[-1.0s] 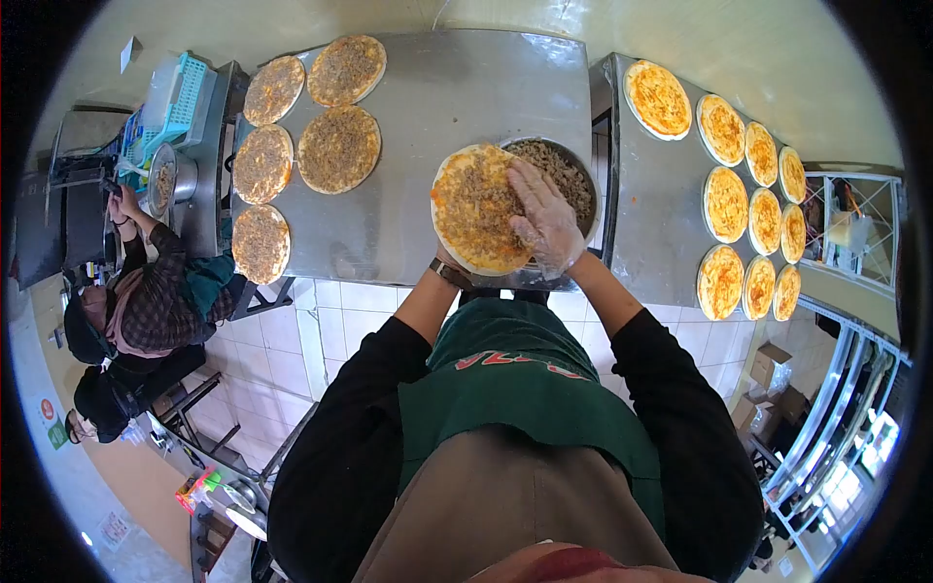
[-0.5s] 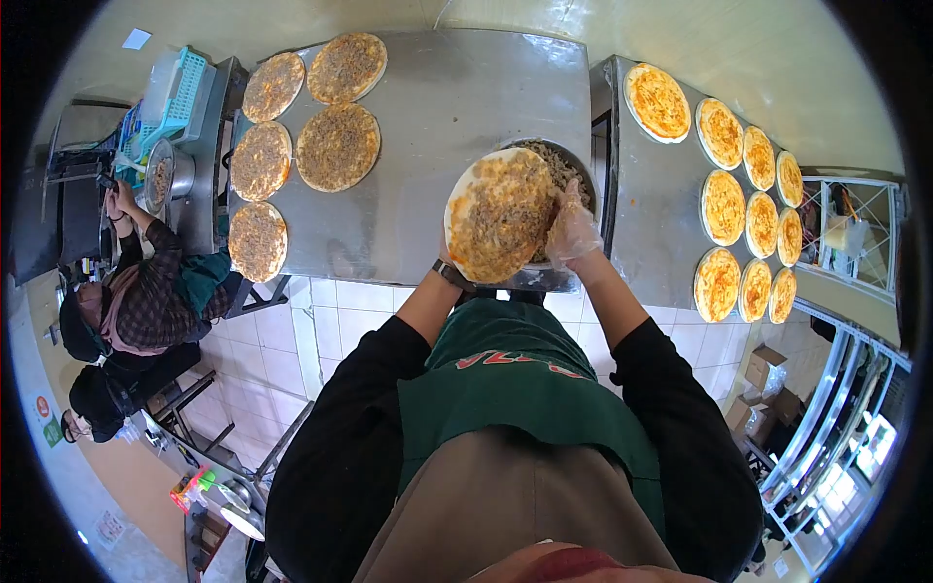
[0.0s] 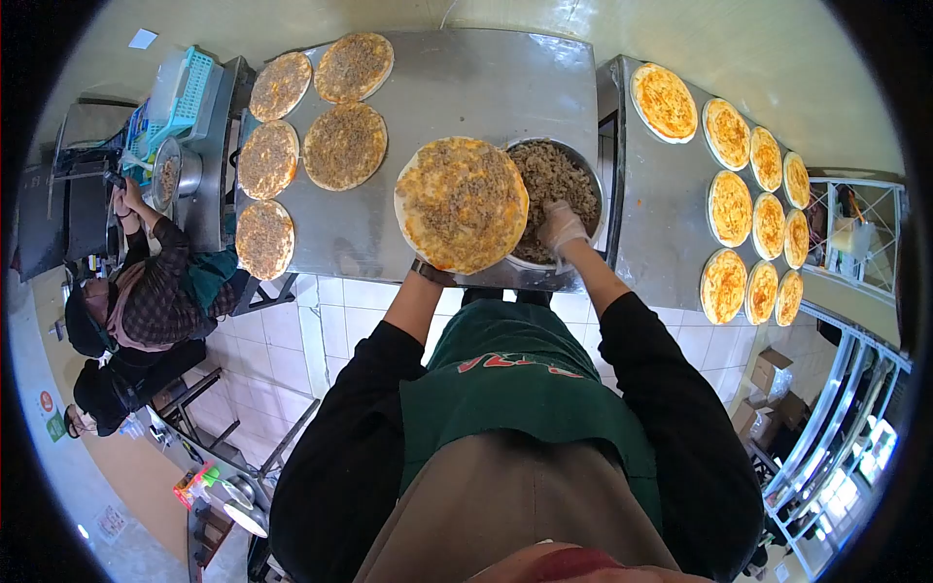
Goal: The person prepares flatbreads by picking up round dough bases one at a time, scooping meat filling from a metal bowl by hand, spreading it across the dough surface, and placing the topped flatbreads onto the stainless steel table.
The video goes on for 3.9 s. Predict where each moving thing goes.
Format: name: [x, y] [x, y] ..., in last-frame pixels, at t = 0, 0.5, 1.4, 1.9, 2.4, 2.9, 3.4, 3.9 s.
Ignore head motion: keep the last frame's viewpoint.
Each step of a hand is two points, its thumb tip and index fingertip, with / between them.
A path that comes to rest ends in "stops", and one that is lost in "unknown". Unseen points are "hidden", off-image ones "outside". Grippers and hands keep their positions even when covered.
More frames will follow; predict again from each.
round flatbread with meat topping: hidden hidden hidden hidden [518, 218] [526, 220] [535, 224] [544, 228]
right hand: [539, 229]/[548, 206] [536, 184]/[530, 170] [539, 211]/[539, 205] [544, 184]/[545, 180] [518, 184]/[502, 164] [547, 227]/[545, 218] [544, 172]/[526, 160] [524, 213]/[514, 204]

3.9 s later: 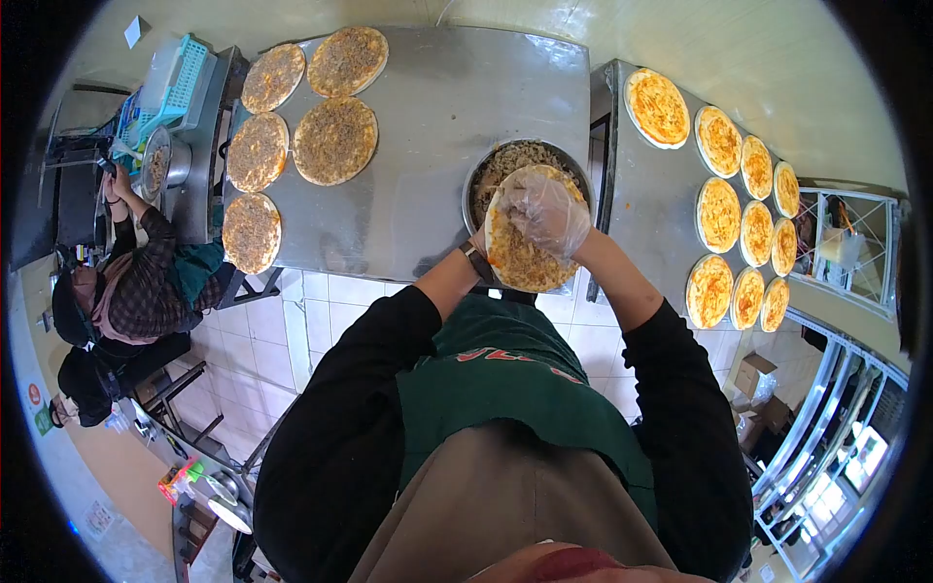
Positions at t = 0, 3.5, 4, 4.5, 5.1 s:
right hand: [514, 214]/[505, 204] [531, 211]/[527, 204] [483, 217]/[480, 206] [516, 193]/[484, 181] [564, 190]/[556, 179]

